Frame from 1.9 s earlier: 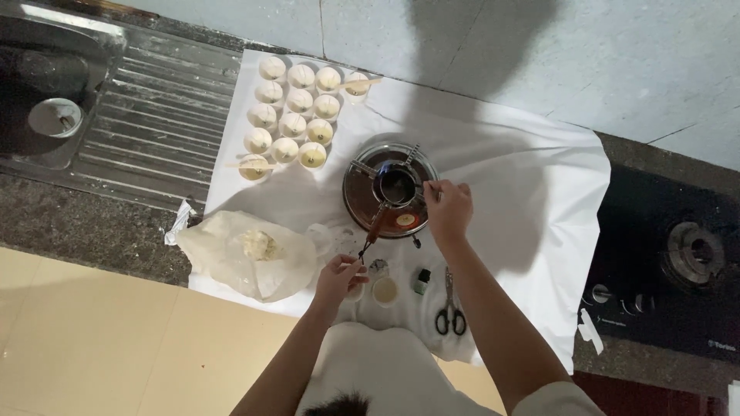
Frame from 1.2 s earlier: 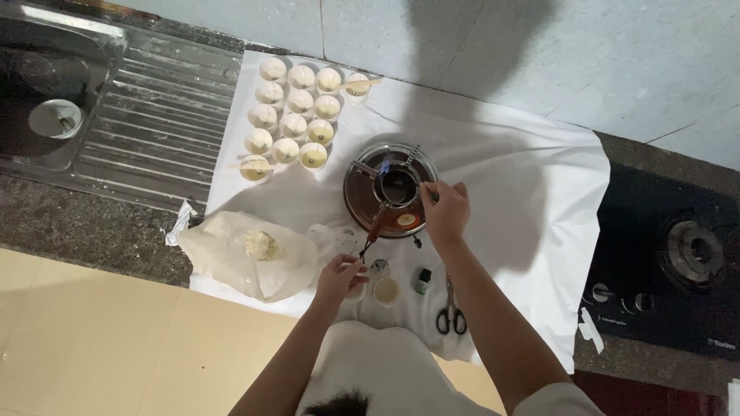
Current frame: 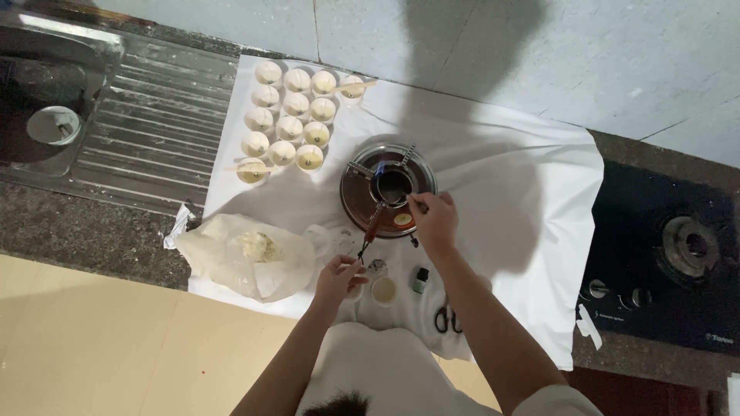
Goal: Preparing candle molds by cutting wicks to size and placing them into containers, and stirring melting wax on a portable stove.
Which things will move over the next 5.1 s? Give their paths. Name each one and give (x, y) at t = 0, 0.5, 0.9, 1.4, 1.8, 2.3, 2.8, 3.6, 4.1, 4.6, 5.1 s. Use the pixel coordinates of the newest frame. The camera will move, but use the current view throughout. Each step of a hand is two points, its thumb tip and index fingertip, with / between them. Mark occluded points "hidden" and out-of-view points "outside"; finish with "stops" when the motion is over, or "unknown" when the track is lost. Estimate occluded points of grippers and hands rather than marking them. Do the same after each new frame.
right hand: (409, 198)/(415, 197) (410, 201)/(416, 200) (409, 209)/(413, 208) (408, 210)/(412, 210) (409, 209)/(412, 212) (412, 204)/(415, 206) (412, 195)/(416, 197) (422, 204)/(425, 207) (419, 207)/(422, 212) (418, 200)/(421, 207) (409, 203)/(412, 207)

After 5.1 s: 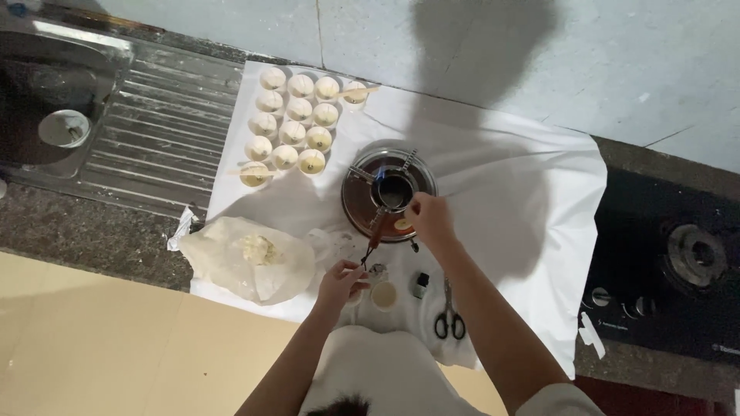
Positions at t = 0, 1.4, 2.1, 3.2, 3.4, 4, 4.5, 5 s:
metal spoon: (406, 202) (432, 225) (462, 261) (441, 283) stops
small dark essential oil bottle: (420, 288) (420, 288) (420, 288) (418, 286) (426, 294) (376, 341) (372, 347) (358, 345)
black bottle cap: (423, 278) (423, 278) (423, 278) (422, 278) (425, 288) (384, 339) (386, 348) (419, 300)
left hand: (361, 269)/(362, 268) (358, 267)/(358, 264) (346, 309)/(352, 306) (346, 342)/(356, 344) (358, 336)/(362, 326) (373, 330)/(372, 345) (372, 340)/(371, 345) (366, 332)/(353, 347)
right hand: (410, 209)/(413, 213) (430, 227)/(430, 228) (464, 297)/(461, 300) (408, 286)/(422, 296) (412, 296)/(425, 304) (383, 334)/(395, 349) (379, 357)/(372, 335) (416, 302)/(416, 293)

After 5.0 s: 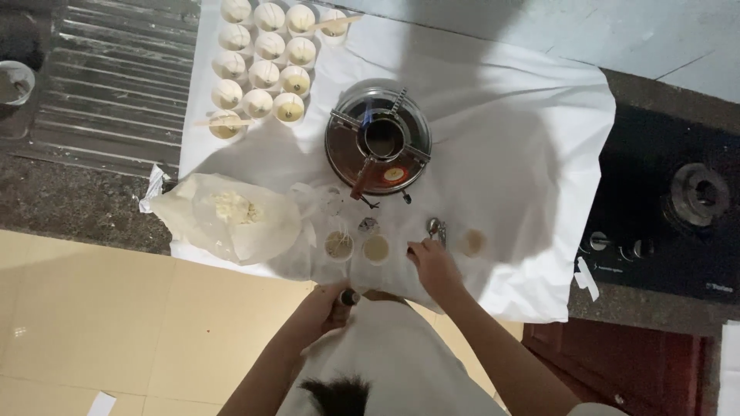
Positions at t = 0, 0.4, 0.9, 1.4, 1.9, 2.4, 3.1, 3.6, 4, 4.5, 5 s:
small dark essential oil bottle: (347, 299) (360, 270) (404, 224) (413, 140) (409, 134) (405, 166) (364, 273) (367, 275) (368, 285) (374, 294) (378, 293)
black bottle cap: (410, 251) (408, 246) (408, 246) (408, 246) (408, 246) (408, 246) (410, 246) (396, 260) (382, 284) (390, 295) (391, 294)
left hand: (356, 286)/(343, 302) (350, 266)/(362, 267) (376, 243)/(377, 232) (320, 276)/(334, 273) (316, 277)/(331, 272) (337, 274)/(342, 263) (372, 284)/(367, 269) (362, 286)/(364, 268) (365, 294)/(369, 275) (372, 301)/(376, 285) (379, 298)/(381, 286)
right hand: (408, 253)/(409, 244) (404, 251)/(421, 232) (397, 230)/(390, 223) (403, 136)/(413, 135) (399, 128)/(411, 120) (414, 153)/(404, 172) (410, 254)/(411, 243) (397, 268)/(394, 250) (389, 280)/(390, 279) (397, 281)/(396, 334) (388, 287)/(396, 310)

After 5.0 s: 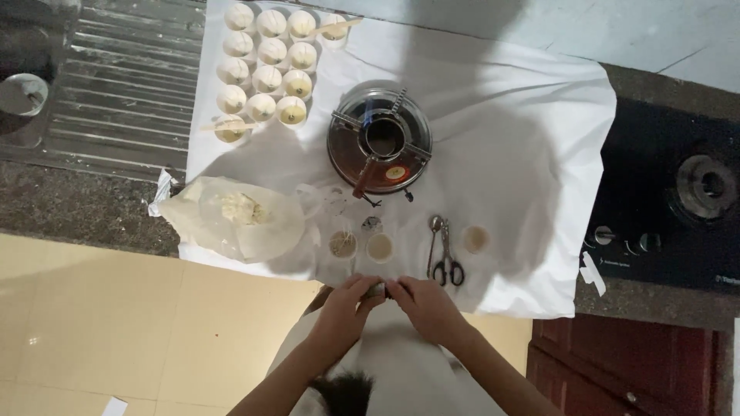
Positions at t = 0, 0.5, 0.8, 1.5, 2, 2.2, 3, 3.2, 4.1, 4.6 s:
small dark essential oil bottle: (378, 290) (386, 288) (413, 260) (413, 239) stops
black bottle cap: (391, 290) (398, 282) (424, 252) (414, 232) stops
candle wick with metal tab: hidden hidden hidden hidden hidden hidden (350, 237) (351, 238) (356, 245) (366, 242)
left hand: (379, 295)/(382, 283) (398, 293)/(386, 294) (388, 285)/(379, 261) (334, 279)/(322, 262) (343, 260)/(321, 234) (344, 262)/(324, 235) (347, 261)/(341, 238) (347, 259)/(340, 241) (351, 248)/(344, 237) (357, 249)/(355, 237)
right hand: (388, 283)/(396, 306) (396, 281)/(393, 284) (413, 254)/(420, 253) (406, 227)/(425, 220) (347, 240)/(347, 239) (342, 244)/(341, 242) (347, 234)/(361, 234) (354, 233)/(364, 240) (364, 242)/(363, 250) (378, 233)/(375, 245)

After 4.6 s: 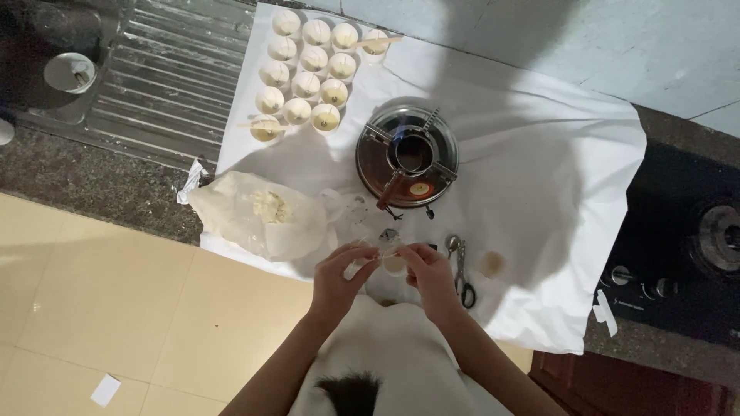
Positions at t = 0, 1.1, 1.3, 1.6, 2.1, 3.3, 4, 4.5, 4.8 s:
candle wick with metal tab: (387, 255) (395, 258) (413, 258) (421, 269) (412, 277) (637, 225) (724, 382) outside outside
left hand: (378, 261)/(378, 249) (381, 265)/(379, 251) (364, 251)/(362, 243) (326, 243)/(314, 236) (270, 235)/(287, 214) outside/(406, 347) unknown
right hand: (400, 248)/(395, 259) (392, 264)/(394, 268) (401, 265)/(400, 270) (408, 276)/(408, 283) (404, 282)/(403, 291) (554, 262)/(510, 247) (589, 391)/(596, 371) (434, 373)/outside (432, 374)/outside

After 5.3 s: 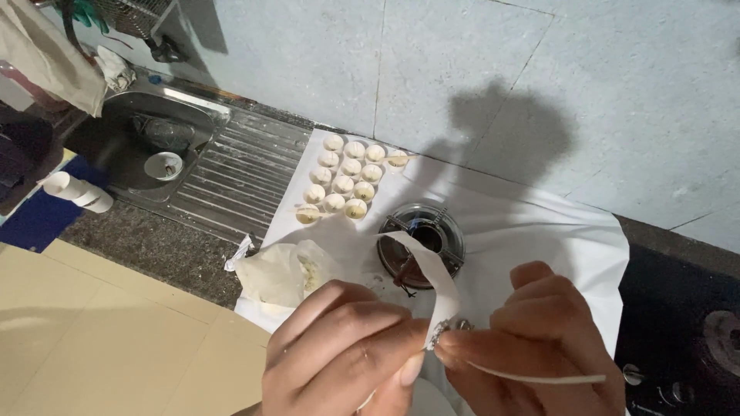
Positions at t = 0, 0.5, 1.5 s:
candle wick with metal tab: (520, 378) (501, 358) (500, 327)
white roll of adhesive dots: (425, 312) (367, 367) (376, 351)
left hand: (412, 343)/(436, 329) (414, 310)/(429, 311) (421, 312)/(436, 306)
right hand: (433, 330)/(447, 344) (428, 319)/(439, 313) (438, 313)/(452, 304)

